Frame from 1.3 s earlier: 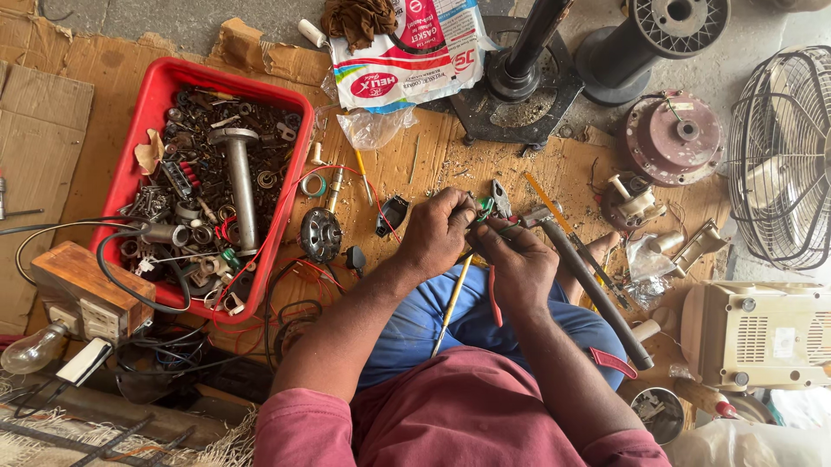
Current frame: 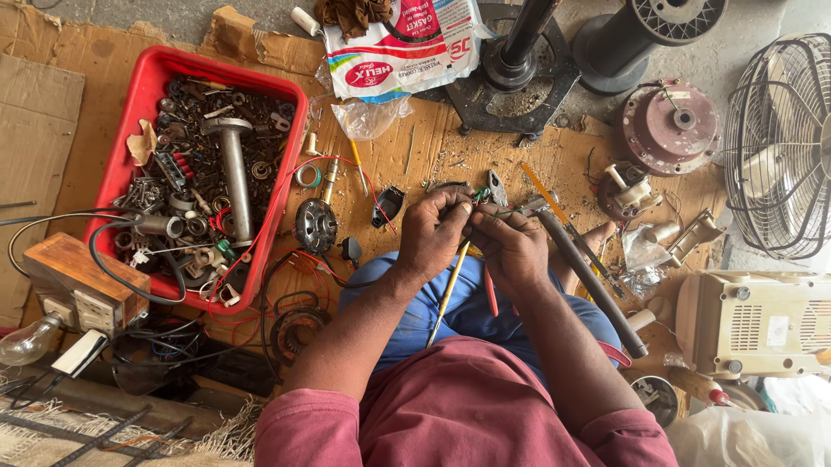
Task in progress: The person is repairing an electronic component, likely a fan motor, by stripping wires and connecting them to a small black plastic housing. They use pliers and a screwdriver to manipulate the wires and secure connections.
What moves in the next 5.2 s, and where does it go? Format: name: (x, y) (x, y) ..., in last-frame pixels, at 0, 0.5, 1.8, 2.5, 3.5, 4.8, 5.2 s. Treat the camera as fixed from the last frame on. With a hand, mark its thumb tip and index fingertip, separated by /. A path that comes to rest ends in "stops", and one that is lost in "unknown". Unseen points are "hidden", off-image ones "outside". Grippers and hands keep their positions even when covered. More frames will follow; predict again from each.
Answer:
round beige component with black-sleeved wires: (469, 215) (468, 215) (447, 229) (447, 231) (451, 256) (459, 308) (465, 307)
left hand: (466, 206)/(471, 202) (464, 206)/(468, 203) (447, 205)/(441, 204) (462, 217)/(454, 200) (452, 210)/(477, 189) (438, 273)/(444, 280) (440, 246)/(442, 259)
right hand: (487, 218)/(480, 209) (469, 229)/(468, 215) (464, 217)/(455, 195) (472, 211)/(463, 201) (518, 203)/(507, 185) (520, 262)/(506, 247) (511, 285)/(504, 272)

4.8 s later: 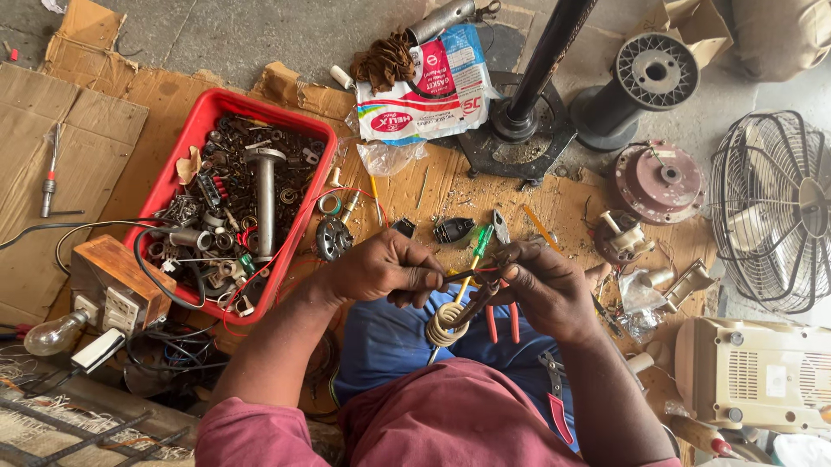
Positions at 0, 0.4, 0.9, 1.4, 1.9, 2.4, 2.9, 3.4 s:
left hand: (437, 279)/(442, 289) (440, 257)/(442, 270) (454, 241)/(458, 247) (506, 288)/(498, 251) (481, 271)/(485, 257) (484, 277)/(490, 271) (482, 275)/(481, 271) (483, 274)/(478, 266)
right hand: (512, 276)/(500, 262) (502, 295)/(496, 283) (504, 297)/(499, 284) (502, 277)/(492, 262) (500, 277)/(493, 264) (504, 299)/(501, 290) (505, 296)/(499, 282) (506, 292)/(501, 257)

